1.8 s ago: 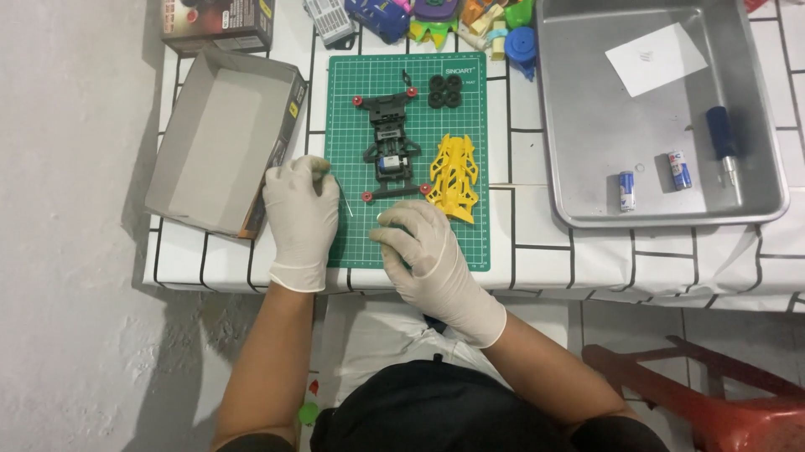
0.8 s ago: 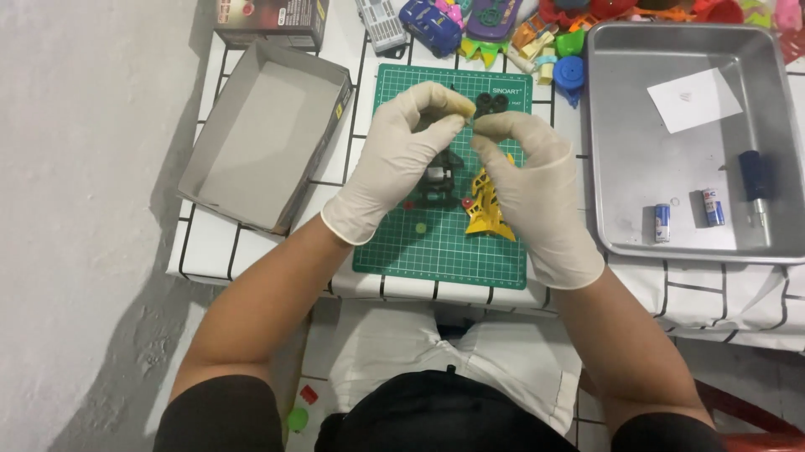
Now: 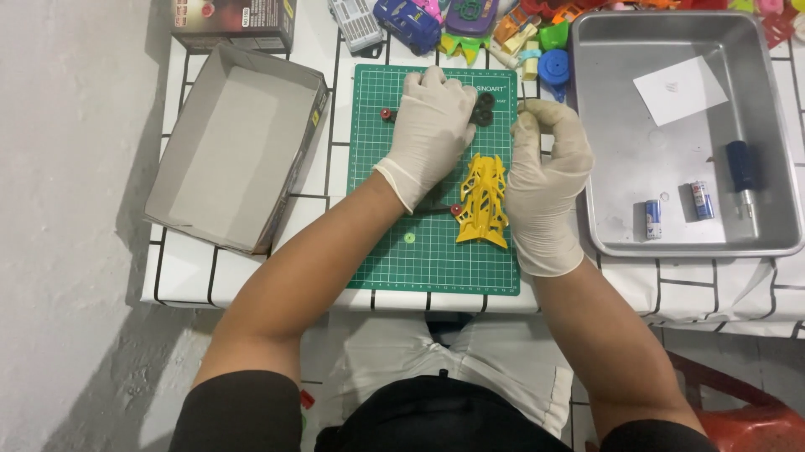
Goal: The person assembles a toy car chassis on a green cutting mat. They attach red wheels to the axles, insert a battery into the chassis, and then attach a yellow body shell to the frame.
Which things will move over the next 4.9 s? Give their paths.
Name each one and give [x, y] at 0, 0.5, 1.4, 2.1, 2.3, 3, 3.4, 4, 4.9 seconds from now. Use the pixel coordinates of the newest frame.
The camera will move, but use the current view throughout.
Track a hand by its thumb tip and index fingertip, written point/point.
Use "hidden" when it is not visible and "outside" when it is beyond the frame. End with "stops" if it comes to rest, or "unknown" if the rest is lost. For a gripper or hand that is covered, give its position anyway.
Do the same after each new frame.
black toy car chassis: [435, 188] [435, 188] [435, 188] [435, 188] [435, 188] [435, 188] [435, 188] [435, 188] [418, 160]
thin metal axle: [518, 105] [475, 116] [458, 142] [459, 145] [460, 147] [460, 150] [430, 71] [452, 100] [474, 115]
black toy wheel: [448, 113] [432, 111] [431, 130] [434, 134] [435, 135] [439, 142] [402, 103] [448, 145] [492, 113]
left hand: [474, 123]/[457, 107] [430, 115]/[444, 89] [438, 133]/[442, 107] [442, 137]/[447, 111] [441, 139]/[447, 112] [447, 150]/[456, 120] [408, 111]/[401, 88] [449, 164]/[447, 132] [411, 138]/[390, 148]
right hand: [532, 118]/[526, 106] [483, 135]/[481, 122] [473, 146]/[467, 140] [472, 146]/[465, 145] [476, 149]/[468, 148] [473, 149]/[465, 150] [492, 123]/[515, 73] [456, 143]/[456, 130] [487, 120]/[492, 91]

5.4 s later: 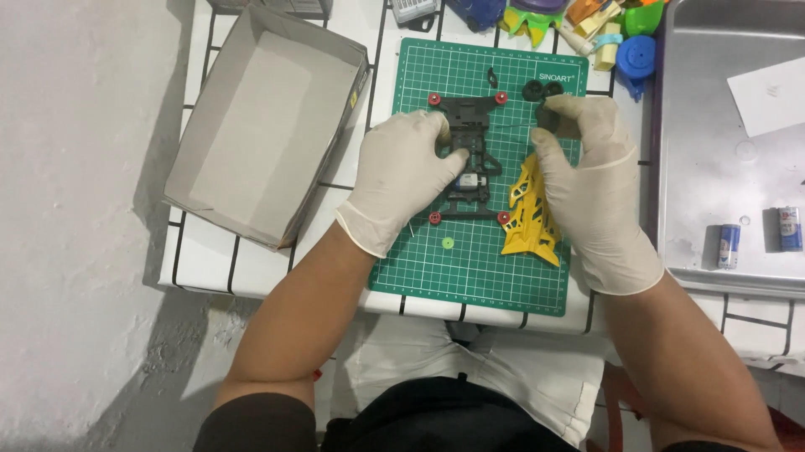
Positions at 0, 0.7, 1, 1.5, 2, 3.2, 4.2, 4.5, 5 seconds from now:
black toy car chassis: [468, 156] [464, 149] [463, 146] [466, 129] [472, 124] [472, 123] [487, 134] [494, 137] [497, 141]
thin metal axle: [512, 127] [518, 119] [521, 117] [525, 108] [539, 97] [543, 93] [533, 104] [532, 107] hidden
black toy wheel: [548, 118] [548, 120] [552, 117] [562, 113] [578, 103] [581, 102] [553, 111] [548, 112] [544, 112]
small red roller: [435, 218] [429, 207] [426, 201] [421, 192] [420, 188] [421, 188] hidden hidden [434, 204]
left hand: [464, 153]/[440, 152] [455, 145]/[444, 138] [454, 144]/[444, 135] [460, 126]/[451, 108] [466, 120]/[455, 97] [466, 118]/[456, 94] [486, 133]/[476, 112] [498, 142]/[485, 117] [497, 144]/[486, 118]
right hand: [542, 132]/[550, 104] [543, 134]/[547, 101] [545, 134]/[550, 101] [552, 119]/[558, 94] [565, 105]/[576, 85] [574, 103]/[579, 85] [542, 117]/[558, 93] [533, 120]/[546, 99] [530, 120]/[543, 105]

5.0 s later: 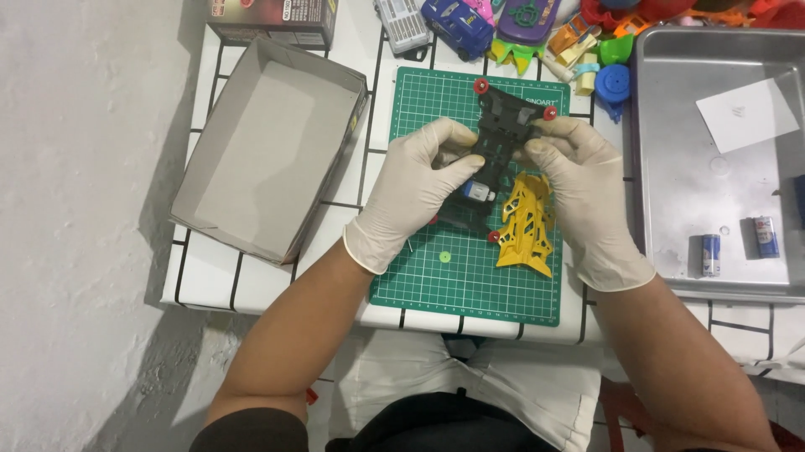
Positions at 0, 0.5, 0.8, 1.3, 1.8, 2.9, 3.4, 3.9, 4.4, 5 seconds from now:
black toy car chassis: [491, 161] [507, 162] [587, 136] [585, 139] [540, 158] [531, 161] [533, 161] [533, 161] [529, 162] [525, 162]
black toy wheel: [533, 134] [550, 129] [642, 102] [639, 104] [581, 117] [576, 122] [581, 121] [577, 122] [571, 123] [569, 124]
black toy wheel: [524, 114] [524, 114] [524, 114] [518, 105] [506, 114] [496, 118] [500, 116] [498, 120] stops
small red roller: [434, 220] [450, 222] [521, 201] [517, 204] [489, 234] [482, 233] [483, 232] [486, 233] [487, 235] [480, 230]
left hand: [491, 163]/[480, 140] [504, 162]/[493, 144] [518, 112]/[526, 105] [518, 115]/[521, 107] [509, 132]/[507, 88] [504, 128]/[496, 91] [504, 123]/[499, 89] [504, 132]/[494, 98] [503, 135]/[492, 109] [509, 138]/[496, 101]
right hand: [521, 141]/[532, 128] [523, 138]/[543, 128] [621, 112]/[638, 113] [623, 113]/[636, 115] [559, 123]/[584, 121] [550, 129]/[575, 127] [559, 129]/[581, 129] [557, 130]/[580, 130] [547, 129]/[573, 128] [544, 132]/[571, 132]

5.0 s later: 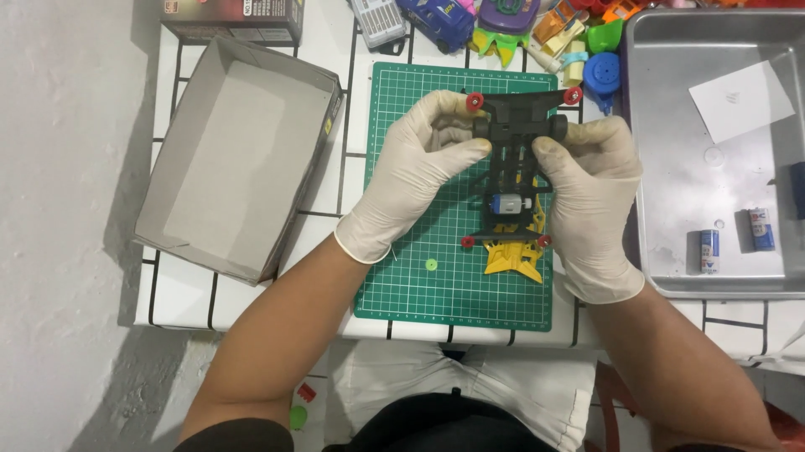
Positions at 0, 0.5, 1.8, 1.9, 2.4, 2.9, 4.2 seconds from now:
black toy car chassis: [512, 168] [513, 169] [510, 171] [510, 171] [513, 168] [510, 165] [447, 109]
black toy wheel: [558, 127] [558, 126] [552, 129] [552, 128] [558, 126] [556, 126] [472, 59]
black toy wheel: [481, 129] [479, 126] [478, 130] [479, 130] [481, 124] [479, 123] [406, 73]
small red roller: [467, 242] [469, 243] [470, 244] [470, 245] [468, 241] [454, 238] [426, 242]
left hand: [494, 146]/[479, 104] [490, 141]/[474, 109] [492, 143]/[476, 114] [494, 145]/[478, 114] [490, 135]/[478, 105] [510, 161]/[503, 135] [433, 98]/[434, 96]
right hand: [531, 136]/[560, 135] [531, 134]/[561, 136] [529, 138]/[556, 139] [523, 137]/[550, 137] [532, 134]/[561, 135] [534, 130]/[552, 108] [545, 163]/[541, 148]

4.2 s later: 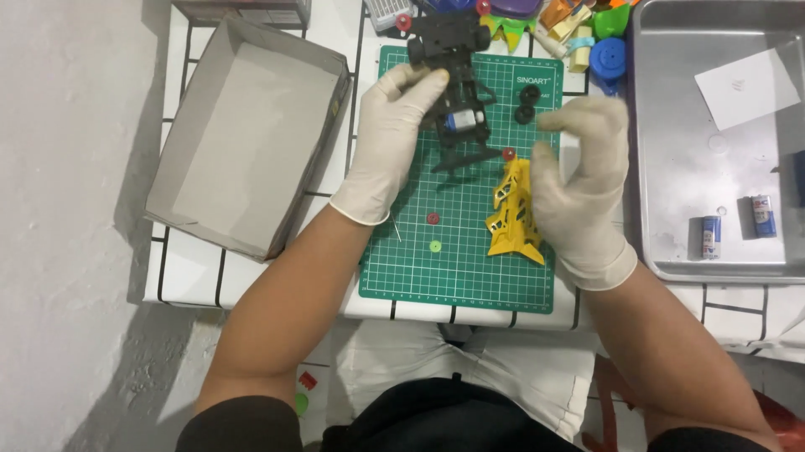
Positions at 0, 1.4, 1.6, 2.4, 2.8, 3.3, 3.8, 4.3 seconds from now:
black toy car chassis: [455, 88] [446, 76] [446, 77] [436, 73] [440, 75] [443, 127] [436, 129] [434, 114]
black toy wheel: [482, 38] [455, 25] [455, 26] hidden hidden [465, 92] [459, 90] [459, 89]
black toy wheel: [416, 51] [397, 59] [398, 59] [386, 54] [391, 52] [415, 85] [407, 92] [406, 97]
small red roller: [433, 218] [469, 156] [464, 158] [452, 153] [446, 156] [421, 188] [410, 190] [408, 192]
left hand: [443, 76]/[443, 75] [433, 68]/[431, 50] [434, 69]/[430, 49] [420, 62]/[420, 42] [425, 63]/[426, 47] [437, 110]/[435, 117] [426, 115]/[373, 54] [427, 118]/[394, 65]
right hand: [551, 141]/[549, 124] [470, 167]/[473, 147] [468, 168]/[469, 148] [463, 173]/[484, 166] [507, 145]/[516, 142] [575, 118]/[573, 99] [570, 118]/[565, 101] [541, 124]/[524, 105]

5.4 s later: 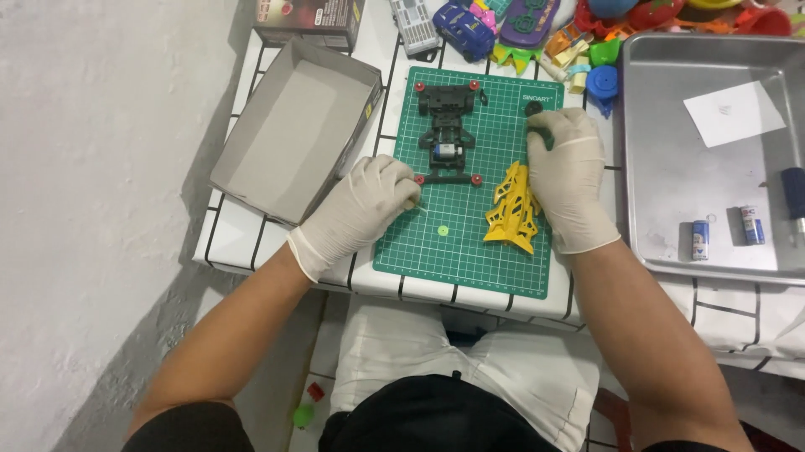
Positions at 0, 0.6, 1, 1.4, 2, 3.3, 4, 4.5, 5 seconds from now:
thin metal axle: [416, 205] [498, 108] [489, 115] [487, 119] [487, 124] [486, 113] [486, 149] [484, 146] [481, 144]
black toy wheel: [536, 128] [519, 120] [511, 126] [507, 127] [507, 131] [517, 118] [521, 145] [516, 144] [514, 144]
left hand: [415, 198]/[408, 195] [485, 119]/[499, 105] [473, 120]/[487, 118] [475, 122]/[485, 121] [482, 129]/[479, 133] [461, 106]/[469, 86] [446, 186]/[448, 130] [447, 182]/[451, 126] [446, 177]/[448, 118]
right hand: [537, 135]/[532, 122] [507, 127]/[519, 99] [498, 131]/[509, 108] [494, 135]/[505, 112] [497, 134]/[507, 115] [508, 126]/[518, 100] [514, 151]/[508, 129] [508, 146]/[504, 128] [509, 143]/[506, 126]

